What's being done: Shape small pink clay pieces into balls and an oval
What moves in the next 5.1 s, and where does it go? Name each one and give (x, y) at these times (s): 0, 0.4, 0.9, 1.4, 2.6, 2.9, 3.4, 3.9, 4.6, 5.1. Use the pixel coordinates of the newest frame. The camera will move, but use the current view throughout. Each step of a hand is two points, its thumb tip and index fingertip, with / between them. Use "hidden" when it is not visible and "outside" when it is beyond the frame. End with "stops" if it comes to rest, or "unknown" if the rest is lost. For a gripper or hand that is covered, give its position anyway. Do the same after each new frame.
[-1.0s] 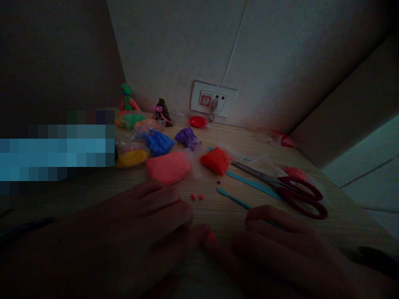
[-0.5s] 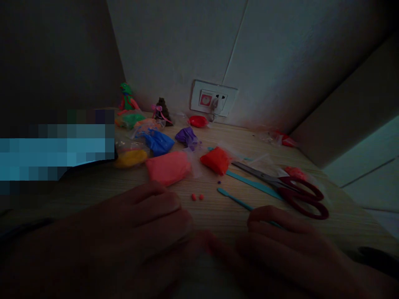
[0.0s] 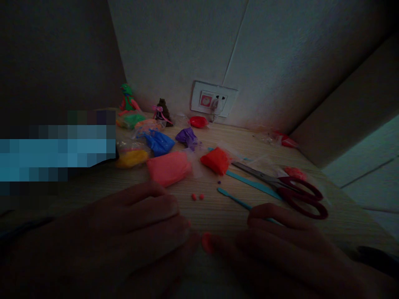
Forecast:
flat pink clay oval: (208, 243) (207, 242) (208, 242) (207, 242) (216, 221) stops
small pink clay ball: hidden (187, 221) hidden hidden (186, 238) (184, 237) hidden hidden hidden hidden
left hand: (175, 248)/(193, 245) (154, 243)/(191, 239) (183, 243)/(188, 231) (139, 238)/(181, 244) (189, 224)/(179, 246) (188, 218)/(178, 239) (180, 219)/(171, 254) (181, 212)/(190, 233) (191, 256)/(187, 254) (193, 243)/(196, 240)
right hand: (236, 252)/(221, 264) (216, 245)/(226, 269) (233, 250)/(217, 258) (240, 247)/(212, 254) (238, 210)/(217, 230) (246, 199)/(224, 214) (249, 209)/(224, 220) (250, 209)/(224, 220) (251, 211)/(225, 230) (244, 225)/(218, 239)

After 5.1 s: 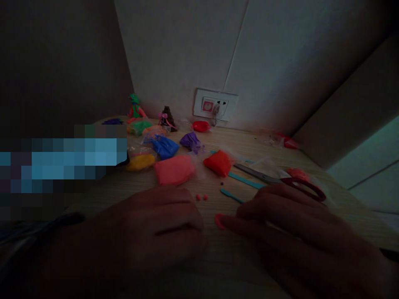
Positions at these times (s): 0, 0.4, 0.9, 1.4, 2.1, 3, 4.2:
small pink clay ball: hidden (199, 246) (196, 250) (200, 249) (207, 248) (214, 240) hidden
left hand: (199, 241)/(201, 239) (187, 218)/(204, 241) (166, 208)/(193, 229) (182, 200)/(188, 210) (177, 209)/(187, 214) (177, 212)/(188, 217) (160, 217)/(197, 225)
right hand: (246, 222)/(222, 238) (247, 254)/(221, 256) (221, 259)/(214, 269) (219, 253)/(216, 260) (235, 253)/(214, 261) unknown

